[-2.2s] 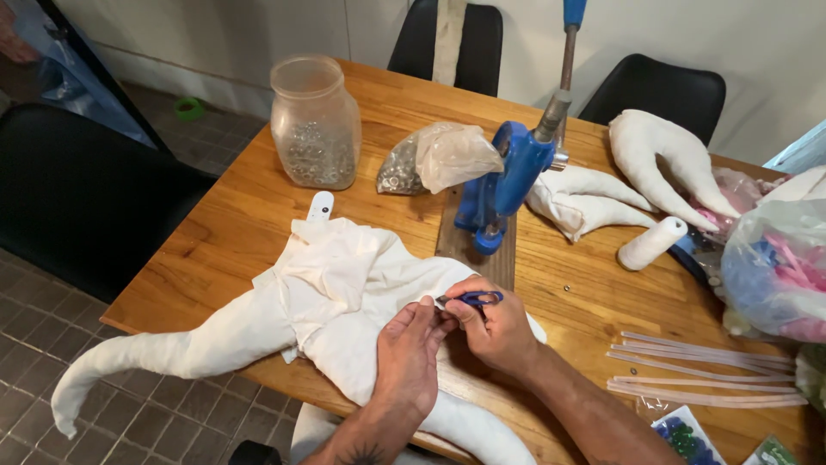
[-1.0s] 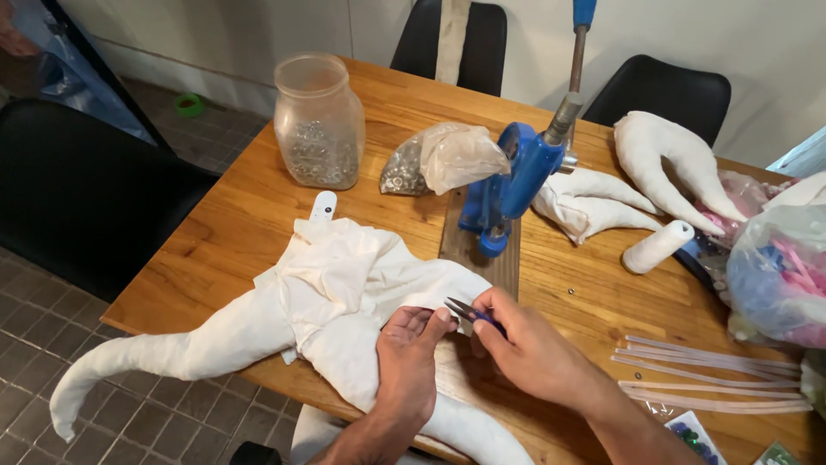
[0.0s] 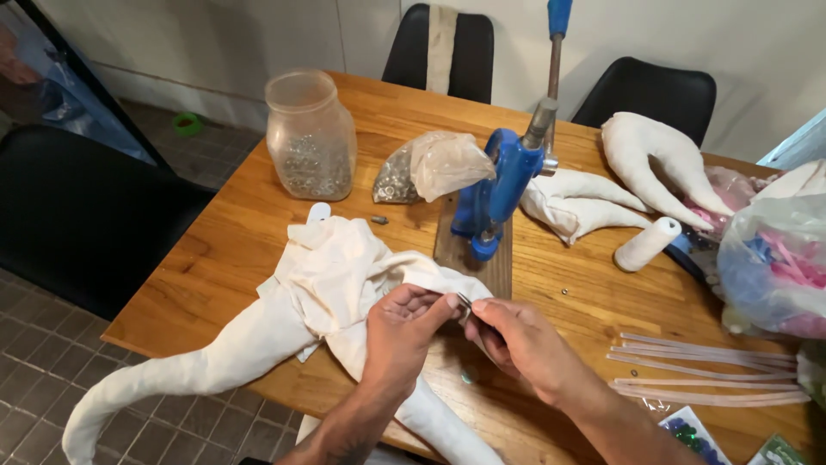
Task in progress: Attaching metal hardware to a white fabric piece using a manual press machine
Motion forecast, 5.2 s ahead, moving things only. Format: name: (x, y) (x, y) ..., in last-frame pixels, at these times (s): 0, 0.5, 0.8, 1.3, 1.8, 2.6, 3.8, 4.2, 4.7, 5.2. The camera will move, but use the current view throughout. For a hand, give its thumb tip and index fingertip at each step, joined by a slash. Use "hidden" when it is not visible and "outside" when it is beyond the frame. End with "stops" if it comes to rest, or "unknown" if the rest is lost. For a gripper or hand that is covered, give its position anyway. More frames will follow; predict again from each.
left hand: (457, 298)/(447, 295) (456, 301)/(448, 302) (452, 300)/(445, 300) (458, 304)/(449, 302) (448, 291)/(451, 304) (445, 290)/(450, 302) stops
right hand: (479, 299)/(469, 338) (475, 298)/(473, 339) (478, 298)/(473, 338) (474, 300)/(468, 336) (472, 302)/(471, 337) (470, 303)/(475, 339) (469, 319)/(486, 318) (468, 316)/(484, 319) (466, 317)/(484, 322) (472, 311)/(493, 315)

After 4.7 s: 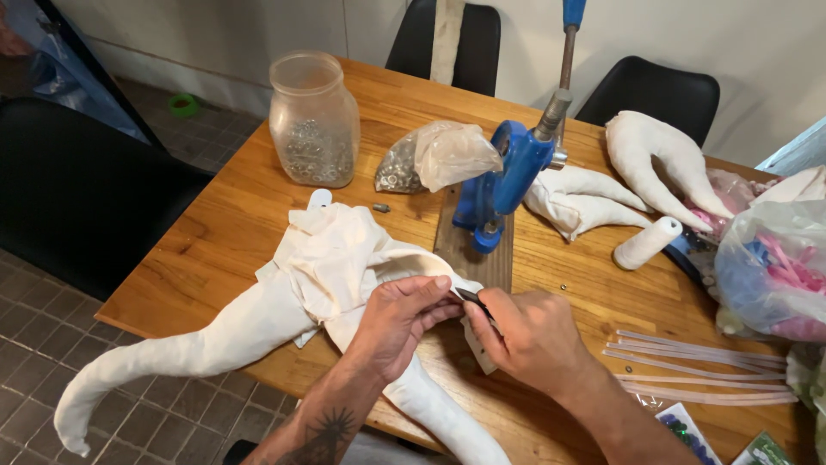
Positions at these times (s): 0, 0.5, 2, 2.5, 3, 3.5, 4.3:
white fabric piece with stuffed horns: (328, 282) (328, 281) (316, 305) (322, 278) (346, 276) (351, 277) (354, 283)
blue thread snips: (476, 302) (485, 295) (587, 275) stops
left hand: (445, 281)/(454, 291) (444, 284)/(454, 291) (261, 350)/(283, 329) (402, 312)/(401, 329) (454, 300)/(459, 308) (472, 306)/(473, 321) (462, 287)/(472, 295)
right hand: (470, 307)/(487, 312) (476, 301)/(496, 306) (405, 264)/(398, 261) (436, 263)/(436, 266) (483, 304)/(479, 308) (483, 303)/(486, 308) (476, 316)/(481, 290)

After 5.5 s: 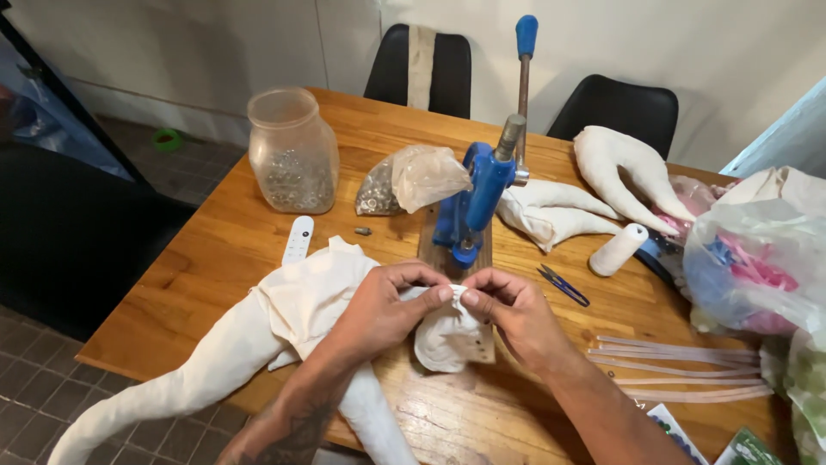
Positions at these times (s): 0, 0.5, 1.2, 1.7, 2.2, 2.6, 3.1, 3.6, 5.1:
blue thread snips: (564, 285) (564, 285) (564, 285) (564, 285) (564, 285) (546, 272) (558, 262) (474, 294) (466, 291)
left hand: (451, 294)/(454, 288) (457, 292)/(457, 292) (449, 301)/(446, 309) (447, 304)/(453, 304) (455, 302)/(450, 304) (441, 294)/(437, 297) (442, 293)/(439, 296) (437, 285)/(438, 290) (433, 278)/(432, 285)
right hand: (461, 293)/(460, 288) (453, 297)/(453, 292) (456, 301)/(456, 306) (450, 302)/(451, 293) (436, 299)/(450, 288) (544, 291)/(551, 284) (553, 274)/(570, 280) (460, 304)/(464, 269) (458, 296)/(448, 273)

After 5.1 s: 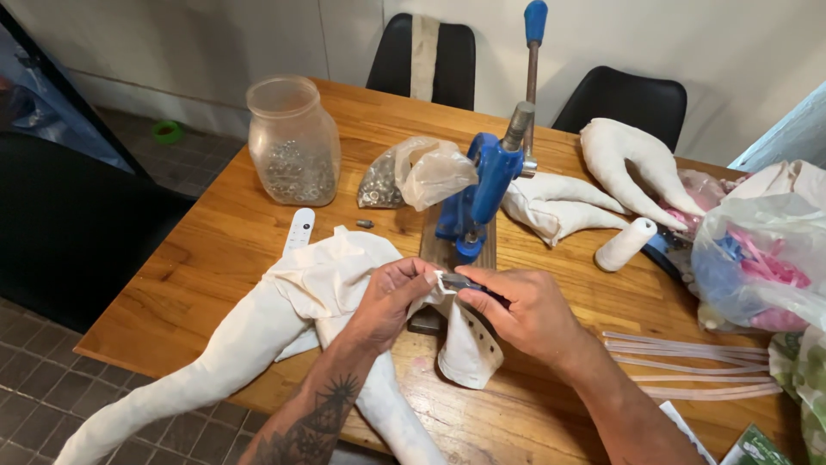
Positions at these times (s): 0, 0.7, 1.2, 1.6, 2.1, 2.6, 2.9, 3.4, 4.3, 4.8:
blue thread snips: (472, 287) (474, 288) (481, 289) (480, 294) (487, 296) (485, 297) (483, 301) (483, 303) (477, 302) (486, 281)
left hand: (438, 273)/(437, 280) (439, 275)/(437, 280) (442, 275)/(440, 281) (445, 282)/(446, 282) (447, 286)/(451, 286) (448, 286)/(453, 286) (448, 289)/(452, 288) (451, 293)/(455, 294) (451, 286)/(454, 289) (441, 271)/(445, 277)
right hand: (464, 292)/(454, 268) (460, 292)/(452, 271) (469, 290)/(460, 272) (468, 297)/(459, 278) (478, 299)/(470, 280) (476, 299)/(469, 282) (475, 307)/(468, 289) (477, 307)/(466, 296) (470, 306)/(466, 296) (477, 285)/(479, 265)

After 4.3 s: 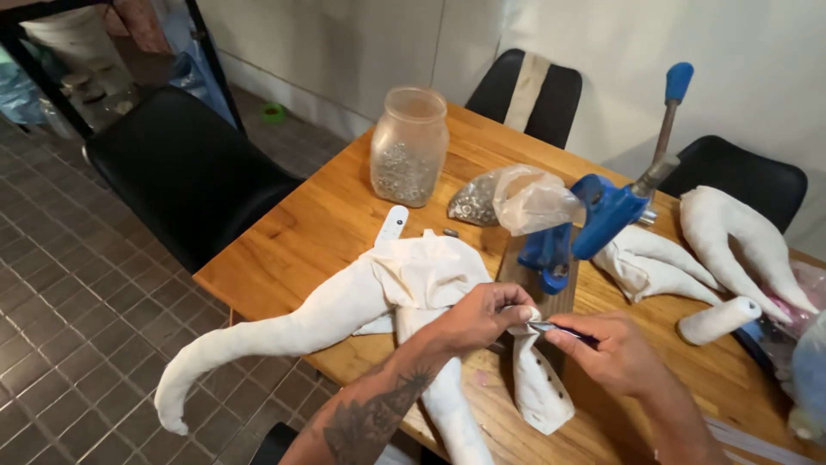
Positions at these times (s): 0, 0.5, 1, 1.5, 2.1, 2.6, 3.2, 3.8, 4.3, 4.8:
blue thread snips: (563, 333) (577, 316) (553, 315) (551, 321) (554, 321) (557, 318) (563, 319) (553, 317) (546, 325) (532, 331)
left hand: (533, 312)/(534, 317) (527, 295)/(529, 303) (520, 285)/(525, 285) (523, 291)/(525, 292) (526, 297)/(530, 296) (519, 291)/(524, 289) (531, 306)/(529, 309) (529, 314)/(527, 317) (529, 308)/(527, 310) (525, 306)/(515, 307)
right hand: (550, 336)/(545, 326) (563, 319)/(568, 299) (542, 317)/(543, 301) (540, 321)/(537, 302) (545, 318)/(539, 293) (543, 318)/(542, 297) (535, 317)/(537, 315) (528, 318)/(535, 315) (524, 319)/(521, 294) (506, 328)/(507, 328)

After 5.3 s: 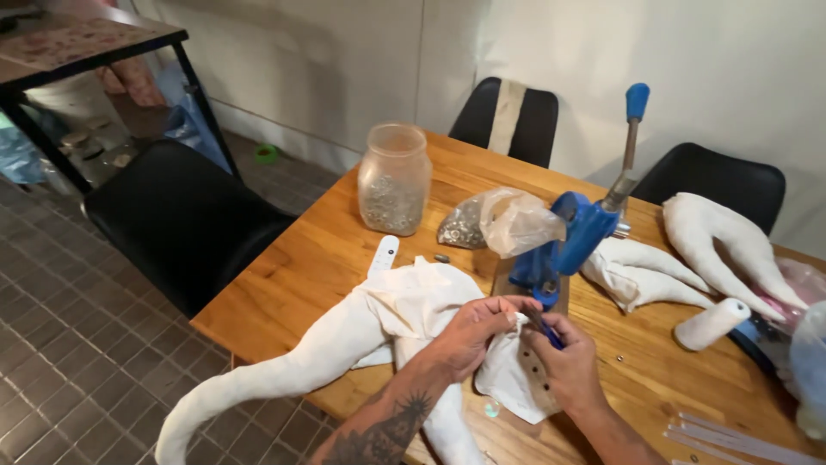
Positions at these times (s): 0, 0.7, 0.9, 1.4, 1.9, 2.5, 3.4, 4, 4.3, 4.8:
left hand: (520, 320)/(514, 327) (515, 306)/(509, 311) (517, 311)/(513, 313) (515, 306)/(509, 315) (518, 312)/(515, 317) (519, 315)/(519, 315) (522, 324)/(523, 325) (521, 322)/(520, 325) (522, 319)/(519, 322) (531, 320)/(528, 326)
right hand: (528, 332)/(530, 325) (530, 329)/(533, 307) (534, 325)/(530, 312) (537, 337)/(526, 314) (537, 336)/(535, 314) (541, 333)/(536, 318) (546, 335)/(536, 323) (522, 327)/(525, 313) (526, 326)/(527, 321) (532, 334)/(533, 328)

